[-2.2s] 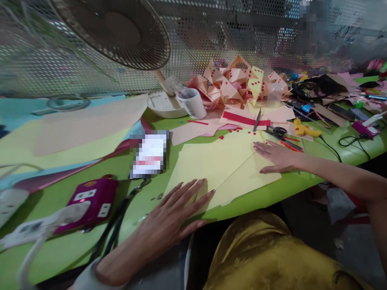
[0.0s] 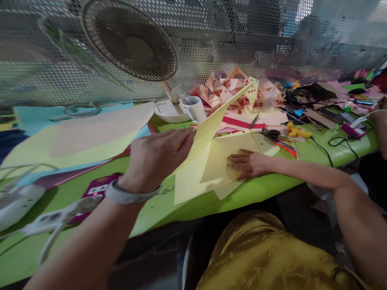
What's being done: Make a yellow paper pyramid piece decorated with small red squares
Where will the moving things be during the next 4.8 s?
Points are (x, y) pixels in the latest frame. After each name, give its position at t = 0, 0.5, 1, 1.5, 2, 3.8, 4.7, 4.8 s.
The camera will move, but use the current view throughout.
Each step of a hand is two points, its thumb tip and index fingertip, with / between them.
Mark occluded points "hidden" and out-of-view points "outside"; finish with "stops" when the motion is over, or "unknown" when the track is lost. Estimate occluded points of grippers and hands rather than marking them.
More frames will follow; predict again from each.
pointed yellow paper sheet: (209, 133) (233, 135) (232, 146) (224, 146) (223, 145) (224, 145) (220, 134) (217, 131)
left hand: (191, 135)/(195, 136) (239, 164)/(236, 148) (214, 138)/(208, 121) (207, 141)/(207, 133) (208, 149)/(205, 134) (206, 149)/(202, 137) (202, 146)/(199, 143) (201, 145)/(197, 142)
right hand: (239, 179)/(228, 167) (237, 127)/(231, 133) unknown

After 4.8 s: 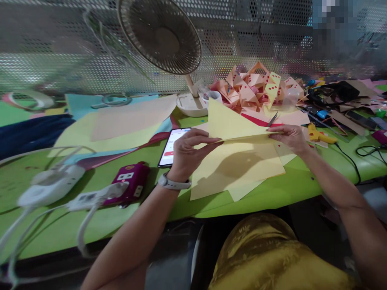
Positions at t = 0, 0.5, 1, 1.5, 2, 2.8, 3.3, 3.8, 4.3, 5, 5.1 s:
pointed yellow paper sheet: (236, 129) (245, 135) (249, 137) (248, 142) (245, 141) (241, 136) (236, 146) (239, 161) stops
left hand: (221, 143)/(217, 139) (221, 145)/(217, 142) (219, 145)/(217, 139) (218, 146)/(216, 140) (216, 142)/(213, 138) (202, 129)/(198, 127) (214, 119)/(207, 124) (227, 151)/(221, 156) (223, 150)/(231, 132) (220, 156)/(250, 149) (217, 156)/(246, 150)
right hand: (269, 138)/(269, 130) (271, 136)/(268, 125) (274, 134)/(269, 128) (274, 132)/(271, 130) (277, 130)/(277, 127) (283, 120)/(280, 120) (275, 109)/(277, 116) (265, 144)/(267, 146) (264, 146)/(263, 140) stops

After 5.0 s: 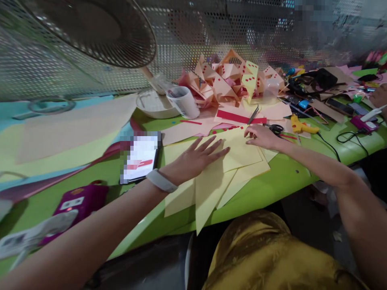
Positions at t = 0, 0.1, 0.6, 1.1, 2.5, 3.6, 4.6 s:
left hand: (199, 160)/(231, 149) (195, 161)/(227, 150) (166, 171)/(200, 158) (251, 157)/(240, 137) (231, 170)/(227, 146) (242, 146)/(227, 152) (218, 155)/(203, 162)
right hand: (247, 143)/(246, 138) (247, 143)/(246, 138) (247, 143)/(247, 138) (248, 143)/(248, 137) (251, 144)/(247, 141) (238, 151)/(245, 145) (237, 150)/(249, 144)

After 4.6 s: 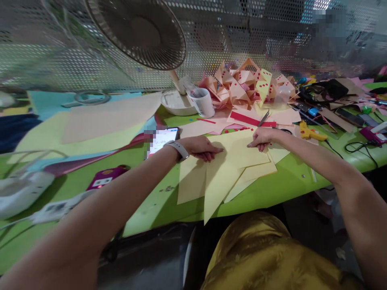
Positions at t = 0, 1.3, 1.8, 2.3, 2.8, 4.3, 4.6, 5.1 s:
pointed yellow paper sheet: (227, 160) (227, 153) (224, 153) (221, 154) (223, 160) (215, 150) (214, 149) (213, 153)
red and black utility knife: hidden (295, 148) (295, 148) (287, 148) (279, 147) (264, 135) (261, 139) (256, 140)
left hand: (228, 153)/(213, 159) (213, 155)/(210, 149) unknown
right hand: (246, 150)/(257, 146) (239, 170)/(244, 167) (287, 141)/(287, 138) unknown

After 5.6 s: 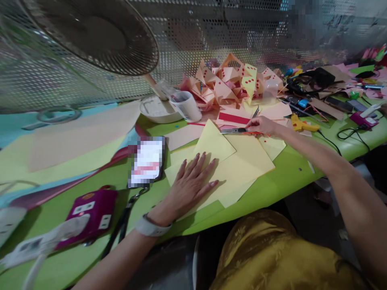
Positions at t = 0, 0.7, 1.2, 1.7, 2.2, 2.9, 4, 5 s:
red and black utility knife: (237, 130) (245, 145) (244, 145) (244, 147) (240, 153) (235, 154) (233, 157) (226, 162)
right hand: (246, 131)/(247, 131) (254, 145)/(252, 143) (252, 146)/(246, 141) (251, 149)/(245, 143) (249, 154)/(242, 147) (245, 154)/(239, 147) (243, 159)/(238, 152) (237, 163)/(232, 156)

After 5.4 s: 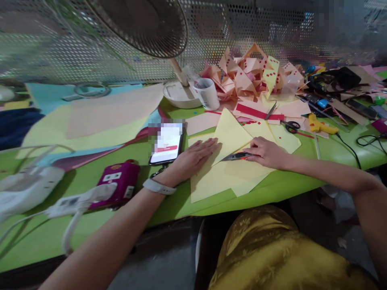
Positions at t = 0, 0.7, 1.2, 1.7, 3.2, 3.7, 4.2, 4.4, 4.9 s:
pointed yellow paper sheet: (225, 142) (225, 142) (225, 142) (225, 142) (225, 142) (223, 146) (220, 146) (217, 141) (224, 126)
yellow paper strip offcut: hidden hidden hidden hidden (262, 151) (288, 135) (297, 127) stops
red and black utility knife: (238, 156) (229, 161) (223, 165) (233, 168) (294, 119) hidden hidden hidden hidden
left hand: (211, 154)/(221, 145) (211, 153)/(220, 144) (210, 154)/(220, 145) (217, 162)/(218, 141) (250, 167)/(249, 155) (220, 133)/(213, 127) (224, 129)/(218, 124) (220, 125)/(213, 126) (220, 133)/(219, 135)
right hand: (246, 159)/(242, 152) (240, 164)/(236, 157) (234, 168)/(230, 161) (248, 170)/(241, 162) (267, 137)/(264, 131) (291, 115)/(282, 107) (262, 138)/(255, 132) (260, 143)/(254, 139) (256, 145)/(247, 125)

